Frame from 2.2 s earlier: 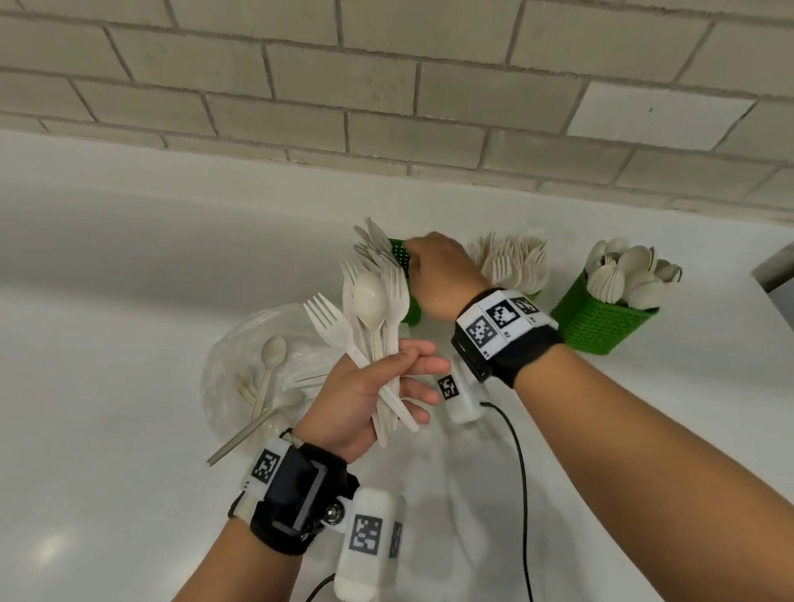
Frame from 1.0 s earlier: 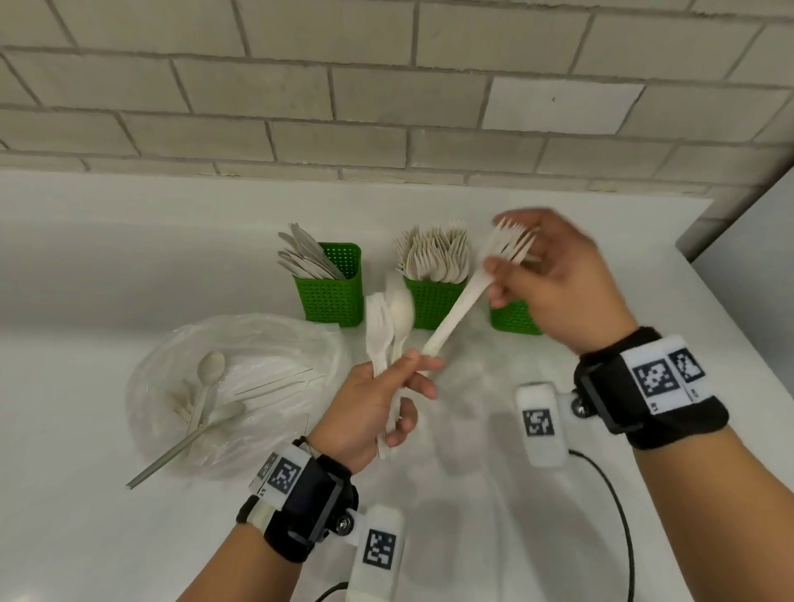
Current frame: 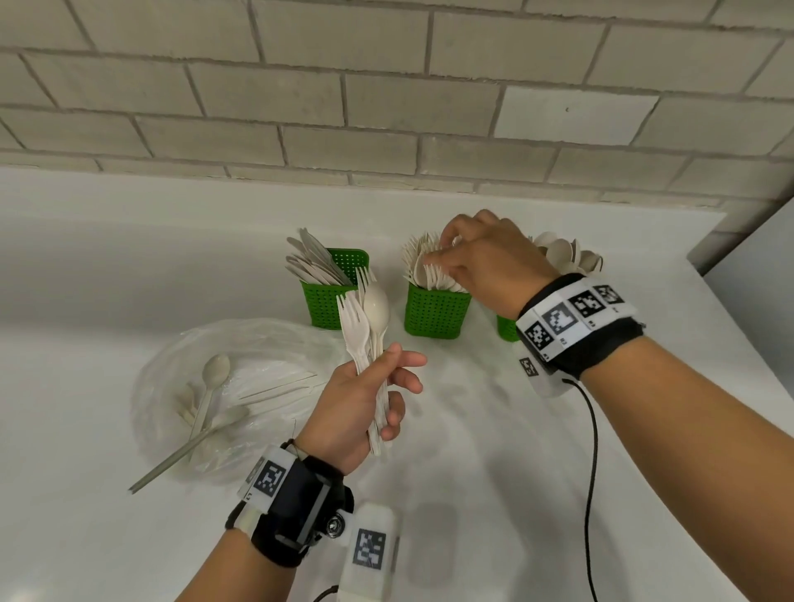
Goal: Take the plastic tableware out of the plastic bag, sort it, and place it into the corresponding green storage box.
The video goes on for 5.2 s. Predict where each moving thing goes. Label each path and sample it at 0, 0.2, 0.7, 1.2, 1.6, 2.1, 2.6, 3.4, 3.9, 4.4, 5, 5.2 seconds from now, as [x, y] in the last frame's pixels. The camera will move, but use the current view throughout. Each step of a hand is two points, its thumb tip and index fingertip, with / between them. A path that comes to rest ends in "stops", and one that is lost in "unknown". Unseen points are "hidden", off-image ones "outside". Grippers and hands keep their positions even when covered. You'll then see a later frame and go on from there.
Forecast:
second bunch of white plastic forks: [361, 354] [359, 354] [400, 352] [439, 340] [438, 381] [446, 395] [468, 274] hidden hidden hidden hidden hidden
white plastic spoon: [377, 330] [375, 330] [425, 333] [417, 341] [423, 341] [431, 340] [374, 346] [380, 338] [438, 347] [608, 222] hidden hidden
first bunch of white plastic knives: hidden hidden hidden [400, 343] [414, 355] [409, 356] [367, 350] [372, 346] [403, 349] [399, 361] [439, 360] [447, 351]
left hand: [396, 346]/[423, 360] [395, 344]/[421, 360] [441, 356]/[459, 374] [444, 376]/[449, 388] [461, 394]/[452, 397] [443, 425]/[416, 406] [381, 332]/[401, 376] [389, 327]/[406, 370] [425, 340]/[464, 360] [414, 348]/[442, 381] [428, 352]/[466, 381] [438, 346]/[465, 365]
right hand: [444, 265]/[423, 260] [449, 261]/[435, 259] [414, 264]/[422, 282] [444, 270]/[440, 263] [439, 334]/[431, 304] [458, 353]/[451, 321] [519, 244]/[522, 226] [451, 262]/[444, 271] [457, 314]/[448, 299] [640, 179]/[638, 178] [565, 237]/[567, 226] [463, 296]/[463, 302]

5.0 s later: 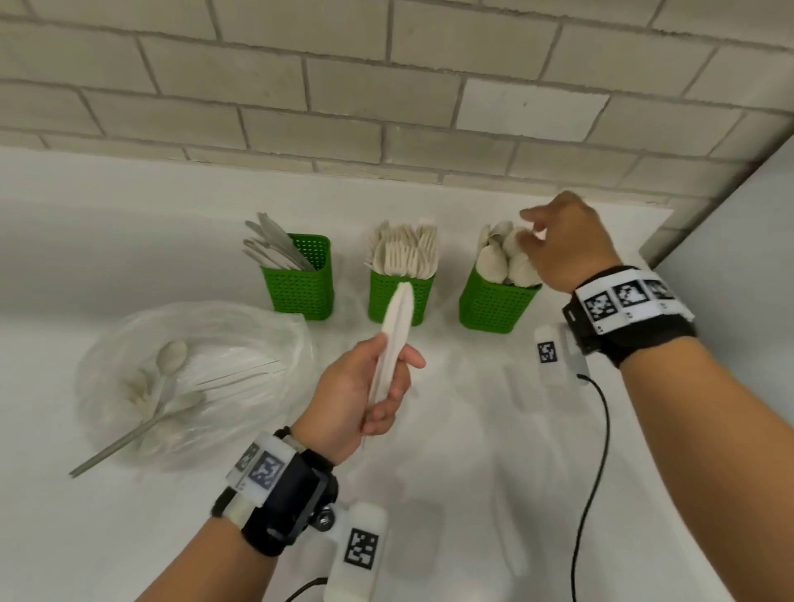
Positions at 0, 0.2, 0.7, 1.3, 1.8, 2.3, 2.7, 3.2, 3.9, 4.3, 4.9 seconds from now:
clear plastic bag: [195, 382] [195, 382] [195, 382] [195, 382] [195, 382] [192, 379] [175, 387] [163, 372] [191, 371] [154, 384] [143, 372]
first bunch of white plastic knives: [392, 341] [399, 332] [388, 315] [335, 197] hidden hidden hidden hidden hidden hidden hidden
long beige plastic spoon: [139, 432] [139, 432] [139, 432] [139, 432] [139, 432] [139, 432] [135, 385] [143, 562] stops
second bunch of white plastic knives: [236, 376] [236, 376] [236, 376] [236, 376] [236, 376] [236, 376] hidden hidden [190, 391] [210, 382] [226, 434]
bunch of beige plastic spoons: [161, 381] [161, 381] [161, 381] [161, 381] [161, 381] [161, 381] [161, 381] [161, 381] hidden hidden [212, 464]
left hand: [381, 334]/[418, 362] [391, 328]/[417, 347] [388, 326]/[404, 359] [280, 308]/[271, 297] [74, 361]/[83, 348] [109, 417]/[121, 349] [104, 415]/[129, 345] [113, 403]/[134, 342] [127, 408]/[154, 346] [135, 387]/[136, 344] [93, 369]/[86, 336]
right hand: [518, 226]/[520, 216] [414, 278]/[415, 285] [398, 297]/[397, 264] [344, 148]/[355, 146] [250, 215]/[268, 201] [247, 393]/[237, 377] [237, 375]/[245, 374] [179, 341]/[187, 339] [133, 415]/[195, 414] [181, 408]/[193, 413] [201, 510]/[246, 483]

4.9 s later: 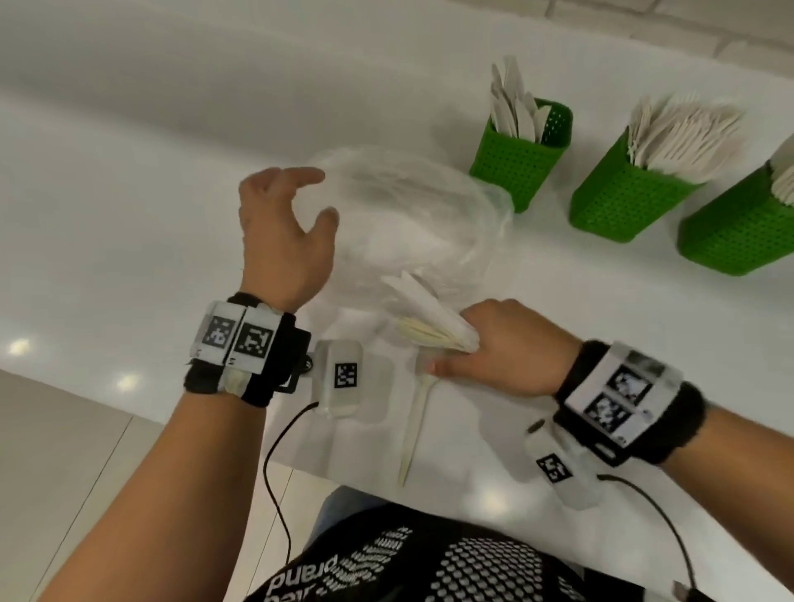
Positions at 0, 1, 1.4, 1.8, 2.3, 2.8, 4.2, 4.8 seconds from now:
second bunch of white plastic knives: [432, 308] [616, 241] [644, 248] [613, 230] outside hidden hidden hidden
bunch of beige plastic spoons: [431, 333] [569, 201] [597, 195] [554, 177] [487, 199] [547, 194] [635, 258] [623, 243]
left hand: [330, 211]/[321, 175] [610, 202]/[619, 216] [651, 187]/[651, 212] [606, 155]/[616, 180] [524, 158]/[520, 217] [594, 183]/[595, 205] [647, 267]/[673, 265] [671, 251]/[677, 252]
right hand: [421, 371]/[457, 359] [595, 251]/[558, 251] [619, 253]/[614, 281] [585, 237]/[616, 255] [631, 7]/[630, 40] [583, 150]/[580, 187] [679, 216]/[659, 165] [651, 194]/[631, 178]

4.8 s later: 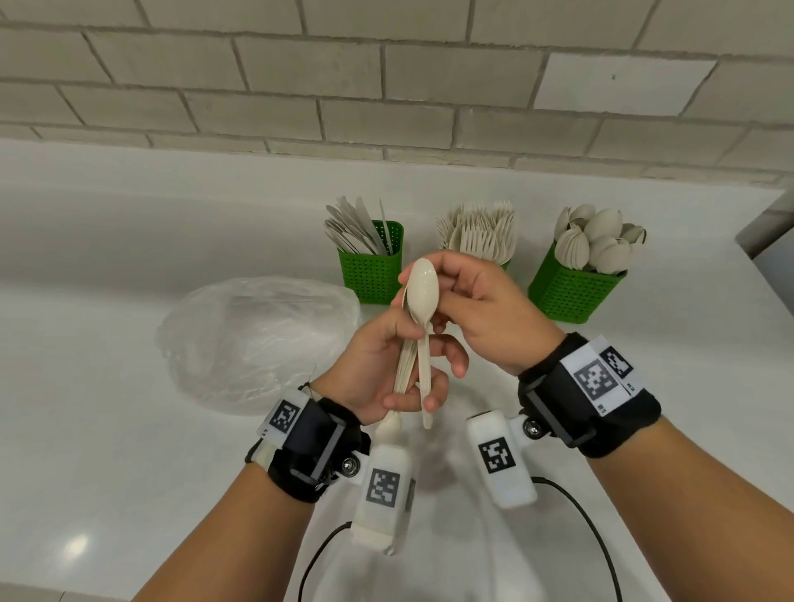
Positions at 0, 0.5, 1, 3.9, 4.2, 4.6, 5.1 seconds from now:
bunch of beige plastic spoons: [419, 329] [455, 303] [462, 311] [462, 349] [490, 354] [537, 342] [647, 219]
left hand: [432, 334]/[454, 330] [441, 342]/[455, 351] [415, 303]/[407, 332] [476, 371]/[460, 384] [506, 381]/[507, 383] [559, 367]/[549, 371] [569, 289]/[559, 240]
right hand: [421, 292]/[401, 284] [475, 268]/[464, 255] [458, 307]/[440, 296] [451, 367]/[462, 341] [477, 365]/[475, 333] [530, 320]/[524, 307] [651, 187]/[658, 195]

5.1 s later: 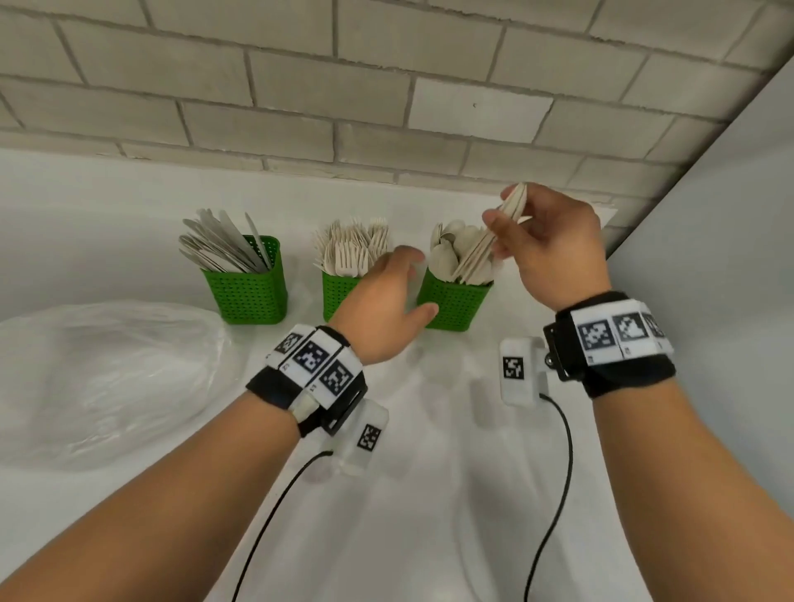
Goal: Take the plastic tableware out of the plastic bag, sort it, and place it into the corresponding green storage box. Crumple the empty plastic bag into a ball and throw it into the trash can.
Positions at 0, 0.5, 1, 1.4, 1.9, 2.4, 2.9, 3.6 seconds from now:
clear plastic bag: [105, 382] [105, 382] [105, 382] [105, 382] [105, 382] [186, 377] [245, 389] [306, 393]
bunch of beige plastic spoons: [491, 236] [488, 229] [488, 253] hidden hidden hidden hidden hidden
left hand: [435, 302]/[425, 255] [455, 266]/[460, 243] [455, 260]/[464, 255] [449, 266]/[457, 257] [361, 283]/[361, 250] [140, 359]/[151, 332] [234, 378]/[243, 312] [288, 432]/[304, 307]
right hand: [490, 207]/[500, 214] [486, 215]/[492, 207] [477, 245]/[485, 249] [461, 270]/[468, 224] [422, 268]/[432, 230] [195, 383]/[198, 346] [249, 301]/[223, 321] [267, 363]/[252, 342]

